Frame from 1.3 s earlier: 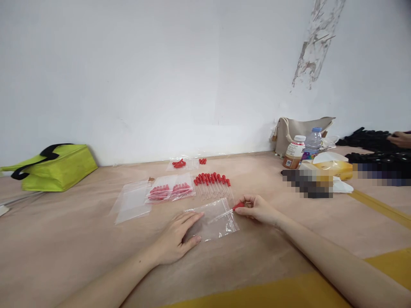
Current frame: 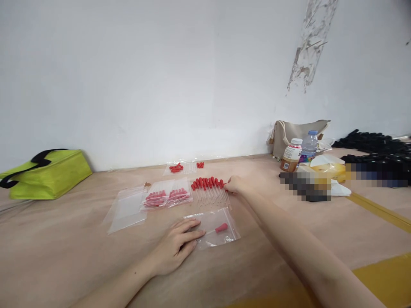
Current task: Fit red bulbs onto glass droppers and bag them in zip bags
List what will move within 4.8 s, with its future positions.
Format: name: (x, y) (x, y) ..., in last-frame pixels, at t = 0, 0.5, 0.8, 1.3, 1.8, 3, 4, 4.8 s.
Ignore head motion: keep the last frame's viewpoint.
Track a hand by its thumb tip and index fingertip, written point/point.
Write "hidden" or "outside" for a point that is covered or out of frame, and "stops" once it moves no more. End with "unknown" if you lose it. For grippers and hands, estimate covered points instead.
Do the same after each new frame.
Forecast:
glass dropper with red bulb: (228, 192) (243, 193) (245, 203) (227, 213) (222, 220) (216, 232) stops
glass dropper with red bulb: hidden (226, 190) (226, 190) (226, 190) (226, 190) hidden (238, 209) (214, 228)
left hand: (194, 242)/(206, 233) (193, 242)/(207, 234) (193, 243)/(207, 234) (194, 243)/(202, 217) (196, 244)/(202, 220) (195, 245)/(205, 233) (197, 244)/(204, 225) (197, 246)/(206, 230)
right hand: (223, 189)/(226, 187) (239, 190)/(237, 184) (247, 198)/(248, 189) (233, 213)/(236, 208) (229, 222)/(227, 219) unknown

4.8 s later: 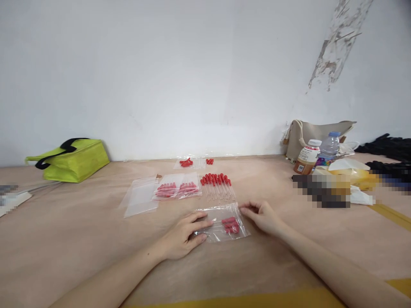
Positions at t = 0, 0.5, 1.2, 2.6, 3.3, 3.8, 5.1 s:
glass dropper with red bulb: hidden (230, 185) (259, 193) (234, 209) (224, 217) stops
glass dropper with red bulb: hidden hidden (250, 191) (247, 189) (247, 189) (245, 188) (243, 205)
left hand: (205, 236)/(214, 222) (204, 237)/(214, 223) (205, 236)/(213, 221) (204, 235)/(212, 214) (204, 235)/(213, 219) (204, 237)/(213, 222) (205, 235)/(212, 215)
right hand: (241, 209)/(238, 210) (224, 176)/(225, 177) (259, 177)/(258, 179) (243, 206)/(243, 204) (244, 196)/(246, 192) (238, 178)/(239, 174) (248, 201)/(251, 201)

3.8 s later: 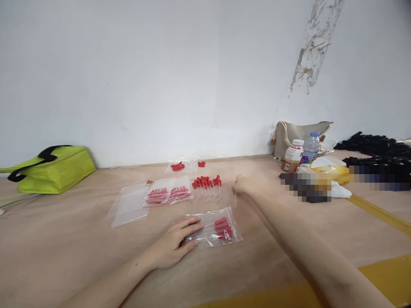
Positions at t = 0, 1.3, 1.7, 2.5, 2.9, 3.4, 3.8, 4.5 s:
clear zip bag: (215, 228) (215, 225) (216, 225) (220, 228) (245, 188) (233, 187) stops
clear zip bag: hidden hidden hidden hidden hidden hidden (121, 202) (196, 222)
glass dropper with red bulb: (236, 190) (232, 207) (219, 216) hidden hidden hidden hidden hidden
left hand: (196, 242)/(204, 227) (197, 240)/(204, 219) (197, 241)/(205, 219) (196, 240)/(207, 223) (195, 238)/(204, 221) (152, 195)/(150, 197) (122, 202)/(110, 201) (183, 223)/(186, 208)
right hand: (229, 180)/(230, 176) (238, 203)/(242, 202) (228, 211)/(225, 212) (228, 213)/(233, 216) (259, 181)/(261, 186) (245, 190)/(253, 186) (247, 191)/(248, 188) (242, 189)/(242, 189)

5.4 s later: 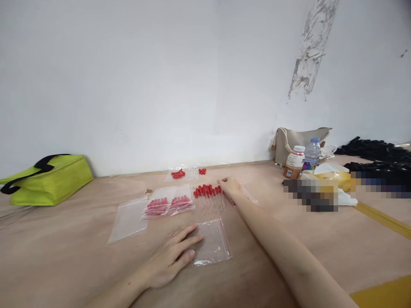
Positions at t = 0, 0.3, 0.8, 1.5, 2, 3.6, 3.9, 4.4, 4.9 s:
clear zip bag: (207, 242) (210, 242) (216, 241) (216, 241) (218, 239) stops
glass dropper with red bulb: (221, 190) (242, 194) (244, 215) (228, 236) (222, 234) (222, 243) stops
glass dropper with red bulb: hidden hidden hidden hidden hidden hidden (252, 211) (248, 218) (231, 230)
left hand: (192, 254)/(202, 238) (189, 257)/(202, 241) (197, 257)/(207, 240) (201, 258)/(209, 234) (201, 252)/(211, 239) (199, 255)/(210, 243) (199, 256)/(209, 241) (200, 256)/(210, 237) (200, 255)/(210, 233)
right hand: (220, 181)/(221, 183) (243, 178)/(243, 183) (248, 198)/(250, 204) (237, 236)/(237, 230) (230, 235)/(228, 230) unknown

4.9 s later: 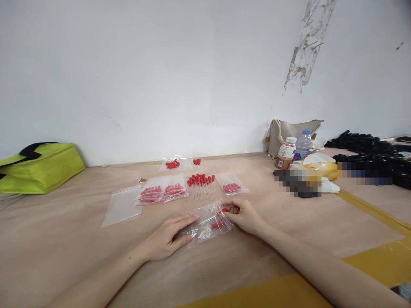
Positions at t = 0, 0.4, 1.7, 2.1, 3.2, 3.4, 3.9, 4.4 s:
glass dropper with red bulb: (219, 212) (206, 213) stops
glass dropper with red bulb: hidden hidden hidden (242, 191) (211, 218) (208, 215) stops
left hand: (190, 236)/(200, 218) (190, 236)/(202, 224) (189, 238)/(201, 226) (190, 236)/(201, 223) (189, 236)/(201, 223) (189, 236)/(201, 225) (190, 237)/(201, 225) (189, 237)/(201, 222)
right hand: (224, 215)/(223, 207) (222, 205)/(223, 214) unknown

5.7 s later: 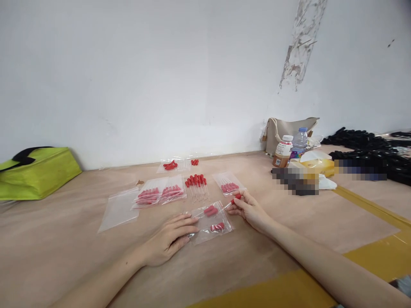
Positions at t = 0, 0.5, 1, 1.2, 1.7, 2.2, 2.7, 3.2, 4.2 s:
glass dropper with red bulb: (231, 203) (222, 212) (215, 215) (210, 219) (206, 219) stops
glass dropper with red bulb: hidden hidden hidden hidden hidden (204, 182) (210, 173) (241, 192) (216, 217)
right hand: (233, 198)/(235, 196) (227, 211)/(230, 208) (223, 216)/(224, 215) (223, 216)/(220, 217) (226, 203)/(224, 200) (199, 175)/(201, 178) (211, 161)/(213, 167) (247, 180)/(249, 183) (222, 216)/(222, 214)

